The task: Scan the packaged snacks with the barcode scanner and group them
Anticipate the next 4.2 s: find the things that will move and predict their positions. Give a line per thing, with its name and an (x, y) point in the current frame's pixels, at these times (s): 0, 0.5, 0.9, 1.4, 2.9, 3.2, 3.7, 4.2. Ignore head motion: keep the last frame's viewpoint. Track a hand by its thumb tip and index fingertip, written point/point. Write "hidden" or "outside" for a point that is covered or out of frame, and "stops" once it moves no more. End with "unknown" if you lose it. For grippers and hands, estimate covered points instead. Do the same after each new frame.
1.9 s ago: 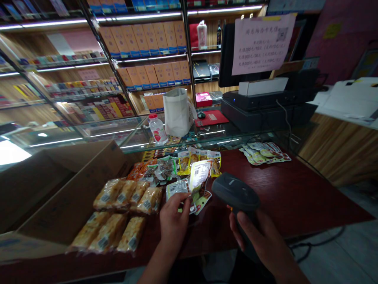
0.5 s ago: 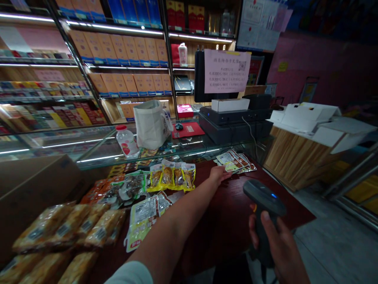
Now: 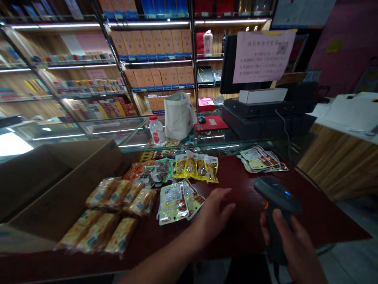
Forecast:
black handheld barcode scanner: (278, 201) (226, 191) (220, 195) (216, 196) (236, 193) (284, 193) (292, 197) (259, 194)
pale green and white snack pouch: (172, 202) (173, 202) (178, 202) (173, 195) (203, 181) (233, 170) (234, 161) (231, 164)
pale green and white snack pouch: (193, 199) (193, 199) (193, 199) (193, 199) (193, 199) (193, 199) (193, 199) (182, 194)
left hand: (232, 203)/(232, 188) (174, 214)/(165, 199) (171, 211)/(167, 196) (170, 205)/(171, 208) (200, 197)/(199, 197) (230, 179)/(230, 175) (233, 169)/(235, 169) (200, 210)/(203, 199)
right hand: (272, 206)/(263, 210) (222, 198)/(221, 207) (215, 204)/(217, 217) (211, 205)/(213, 217) (234, 201)/(229, 209) (279, 197)/(267, 200) (288, 202)/(275, 201) (254, 198)/(249, 203)

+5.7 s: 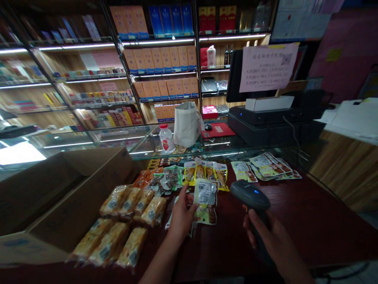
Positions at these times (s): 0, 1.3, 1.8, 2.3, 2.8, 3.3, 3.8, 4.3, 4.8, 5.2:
black handheld barcode scanner: (252, 200) (249, 211) (257, 208) (264, 206) (308, 207) (307, 213) (278, 208) (254, 207) (251, 196) (257, 190)
pale green and white snack pouch: (205, 201) (207, 193) (206, 194) (223, 192) (244, 167) stops
pale green and white snack pouch: (174, 215) (174, 215) (174, 215) (174, 215) (174, 215) (174, 215) (187, 214) (192, 226) (223, 232) (225, 230)
left hand: (198, 204)/(191, 185) (201, 213)/(202, 223) (202, 213)/(205, 218) (219, 204)/(219, 206) (242, 176)/(243, 173) (247, 176)/(242, 173) (190, 219)/(186, 206) (190, 228)/(181, 204) (219, 233)/(217, 218) (222, 251)/(223, 243)
right hand: (248, 208)/(244, 215) (248, 224)/(239, 240) unknown

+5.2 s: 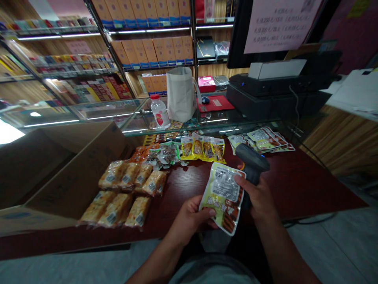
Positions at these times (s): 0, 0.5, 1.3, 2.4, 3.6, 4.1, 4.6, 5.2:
black handheld barcode scanner: (253, 161) (242, 158) (222, 174) (297, 167) (251, 152) (255, 153) (246, 143) (230, 137)
pale green and white snack pouch: (223, 196) (216, 192) (194, 169) (240, 141) stops
small yellow snack packet: (218, 149) (218, 149) (218, 149) (218, 149) (217, 146) (223, 151) (224, 155) (197, 151)
left hand: (218, 212)/(218, 206) (208, 203)/(210, 208) (190, 184)/(193, 189) (241, 146)/(240, 146) (226, 158)/(218, 150) (222, 160)/(218, 150) (221, 168)/(211, 150) (205, 161)/(201, 160)
right hand: (234, 176)/(238, 169) (227, 171)/(231, 167) (219, 185)/(220, 198) (291, 172)/(279, 176) (247, 159)/(241, 162) (251, 159)/(245, 162) (232, 153)/(239, 154) (219, 147)/(225, 147)

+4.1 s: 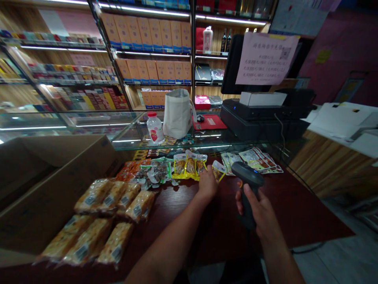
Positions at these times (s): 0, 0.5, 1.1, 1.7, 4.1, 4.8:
black handheld barcode scanner: (248, 178) (239, 167) (224, 160) (225, 178) (342, 202) (277, 187)
small yellow snack packet: (217, 172) (218, 179) (195, 175) (195, 174) (290, 184) (291, 185)
left hand: (215, 181)/(212, 170) (215, 192)/(205, 171) (199, 184)/(194, 181) (198, 183)/(191, 182) (283, 195)/(279, 197) (193, 169)/(188, 158)
right hand: (244, 185)/(239, 186) (226, 177)/(233, 178) (213, 170)/(218, 169) (222, 186)/(220, 189) (337, 210)/(315, 209) (271, 196)/(264, 198)

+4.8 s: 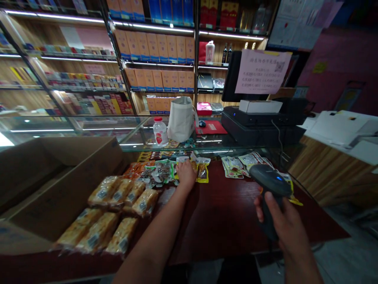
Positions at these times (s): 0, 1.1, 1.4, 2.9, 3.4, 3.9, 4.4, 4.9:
black handheld barcode scanner: (270, 185) (232, 180) (236, 181) (328, 194) (350, 205) (322, 199) (275, 184) (265, 184)
small yellow snack packet: (190, 166) (198, 176) (194, 172) (262, 187) (276, 184) stops
left hand: (195, 171)/(190, 161) (205, 186)/(204, 184) (201, 182)/(199, 182) (267, 193)/(265, 193) (280, 187)/(279, 189) (272, 195)/(270, 196) (218, 195)/(212, 182) (216, 189)/(210, 174)
right hand: (265, 192)/(260, 196) (227, 189)/(227, 195) (230, 190)/(228, 199) (319, 197)/(307, 199) (341, 209)/(324, 207) (314, 204)/(302, 208) (269, 192)/(264, 198) (259, 193)/(256, 199)

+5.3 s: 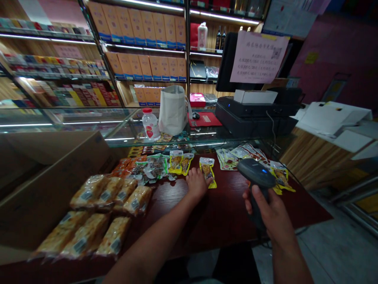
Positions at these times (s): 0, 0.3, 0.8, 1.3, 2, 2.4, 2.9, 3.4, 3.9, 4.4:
black handheld barcode scanner: (257, 177) (253, 177) (247, 174) (232, 174) (234, 176) (287, 175) (314, 184) (320, 187) (284, 180) (262, 175)
small yellow snack packet: (207, 172) (207, 170) (195, 167) (193, 165) (194, 165) (227, 178) (258, 181) (260, 179) (262, 177) hidden
left hand: (211, 178)/(201, 172) (207, 177)/(203, 175) (195, 173)/(190, 175) (193, 174)/(188, 176) (193, 173)/(188, 175) (225, 181)/(218, 181) (257, 180)/(256, 182) unknown
right hand: (252, 186)/(247, 188) (248, 185)/(243, 189) (240, 183)/(238, 190) (229, 184)/(225, 191) (230, 186)/(227, 192) (281, 180)/(272, 184) (308, 190)/(295, 191) (315, 191)/(303, 193) (279, 186)/(272, 190) (256, 182)/(251, 184)

